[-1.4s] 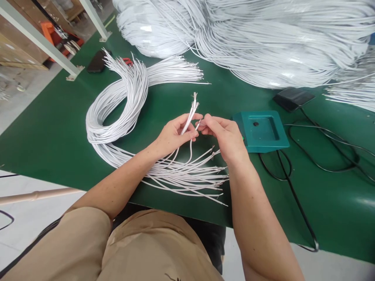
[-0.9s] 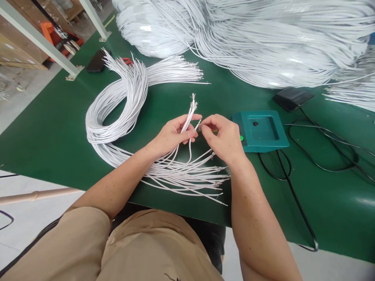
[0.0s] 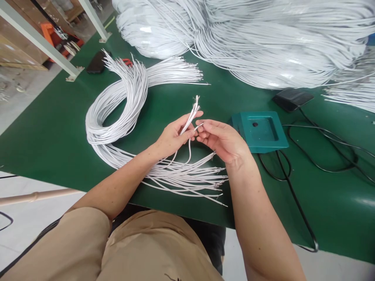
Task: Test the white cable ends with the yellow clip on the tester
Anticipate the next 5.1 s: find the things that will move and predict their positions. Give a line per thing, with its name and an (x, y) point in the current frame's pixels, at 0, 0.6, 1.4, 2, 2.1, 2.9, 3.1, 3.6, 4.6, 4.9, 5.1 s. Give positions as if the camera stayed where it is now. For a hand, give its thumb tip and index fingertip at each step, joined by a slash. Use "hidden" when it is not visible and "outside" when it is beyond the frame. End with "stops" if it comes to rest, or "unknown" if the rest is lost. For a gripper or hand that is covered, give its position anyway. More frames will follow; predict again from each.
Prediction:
left hand: (197, 132)/(201, 113) (197, 133)/(201, 116) (197, 133)/(203, 119) (196, 133)/(199, 119) (198, 132)/(198, 119) (198, 135)/(197, 123) (198, 136)/(198, 124) (196, 135)/(195, 122) (200, 138)/(191, 134) (202, 135)/(189, 132) (199, 132)/(186, 130)
right hand: (201, 122)/(197, 123) (201, 121)/(197, 124) (199, 124)/(197, 123) (198, 123)/(197, 126) (199, 124)/(198, 131) (221, 127)/(213, 129) (220, 127)/(212, 129) (236, 117)/(241, 107) (202, 119)/(206, 122) (199, 118)/(202, 126) (221, 104)/(212, 111)

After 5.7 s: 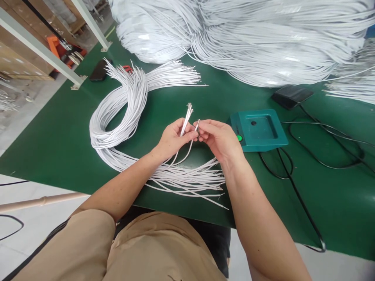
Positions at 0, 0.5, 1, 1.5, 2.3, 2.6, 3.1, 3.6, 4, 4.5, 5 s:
left hand: (201, 134)/(186, 133) (202, 135)/(187, 136) (198, 132)/(197, 116) (197, 133)/(197, 121) (201, 136)/(200, 123) (200, 136)/(198, 124) (199, 137)/(198, 127) (195, 132)/(195, 123) (193, 124)/(194, 121) (198, 132)/(188, 130) (198, 133)/(188, 130)
right hand: (197, 123)/(198, 128) (200, 115)/(197, 125) (195, 124)/(195, 124) (210, 125)/(208, 122) (211, 127)/(206, 130) (220, 129)/(211, 129) (222, 122)/(219, 119) (216, 118)/(216, 114) (182, 156)/(186, 163) (200, 122)/(198, 124) (199, 121)/(198, 124)

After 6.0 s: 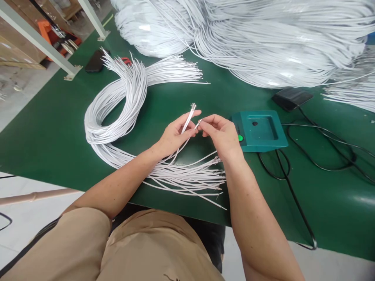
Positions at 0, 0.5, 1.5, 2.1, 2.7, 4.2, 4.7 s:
left hand: (198, 131)/(199, 113) (198, 132)/(202, 120) (197, 131)/(200, 121) (199, 132)/(199, 121) (198, 133)/(196, 123) stops
right hand: (199, 123)/(200, 124) (202, 125)/(203, 129) (200, 127)/(199, 129) (201, 122)/(198, 124) (203, 122)/(201, 126) (238, 117)/(241, 107) (180, 150)/(180, 154)

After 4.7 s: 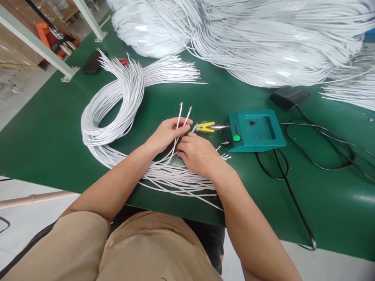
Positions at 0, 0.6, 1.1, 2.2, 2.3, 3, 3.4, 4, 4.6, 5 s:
small bunch of white cables: (181, 126) (187, 130) (183, 128) (183, 128) (184, 129) (187, 129) (188, 130) (183, 129) (183, 133) (189, 140)
left hand: (191, 127)/(191, 123) (199, 140)/(190, 133) (198, 131)/(186, 129) (194, 131)/(196, 114) (196, 131)/(199, 118) (196, 134)/(195, 121) (195, 136)/(195, 123) (193, 132)/(192, 120) (192, 123)/(196, 131) (200, 136)/(197, 145)
right hand: (178, 151)/(177, 154) (196, 120)/(200, 124) (197, 123)/(198, 128) (195, 118)/(193, 123) (196, 123)/(194, 127) (218, 127)/(211, 126) (216, 126)/(211, 128) (215, 115)/(213, 112) (201, 123)/(196, 131) (195, 121)/(196, 124)

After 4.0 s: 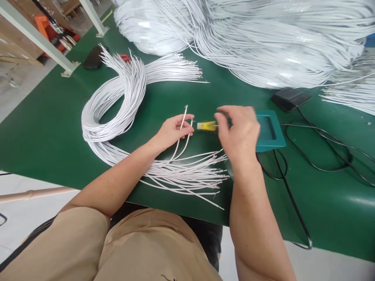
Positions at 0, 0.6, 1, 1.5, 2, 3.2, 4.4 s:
small bunch of white cables: (185, 128) (185, 131) (191, 138) (192, 137) (194, 138) (192, 135) (191, 136)
left hand: (195, 131)/(194, 118) (195, 122)/(198, 130) (202, 135)/(199, 144) (202, 135)/(200, 128) (201, 137)/(197, 133) (198, 131)/(195, 129) (196, 130)/(198, 120)
right hand: (218, 115)/(216, 111) (203, 122)/(198, 129) (198, 119)/(199, 123) (199, 119)/(199, 122) (201, 120)/(196, 115) (200, 123)/(196, 126) (202, 123)/(199, 126)

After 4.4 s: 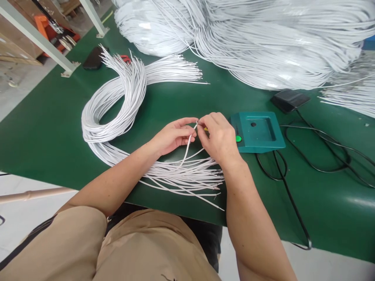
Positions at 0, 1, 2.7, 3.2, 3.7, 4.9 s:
small bunch of white cables: (190, 137) (193, 138) (202, 148) (202, 148) (202, 148) hidden
left hand: (196, 131)/(198, 121) (198, 136)/(197, 124) (148, 137)/(149, 124) unknown
right hand: (202, 124)/(199, 128) (227, 120)/(225, 114) (253, 184)/(242, 184) (251, 184)/(241, 184) (250, 183)/(242, 182) (233, 177)/(231, 178)

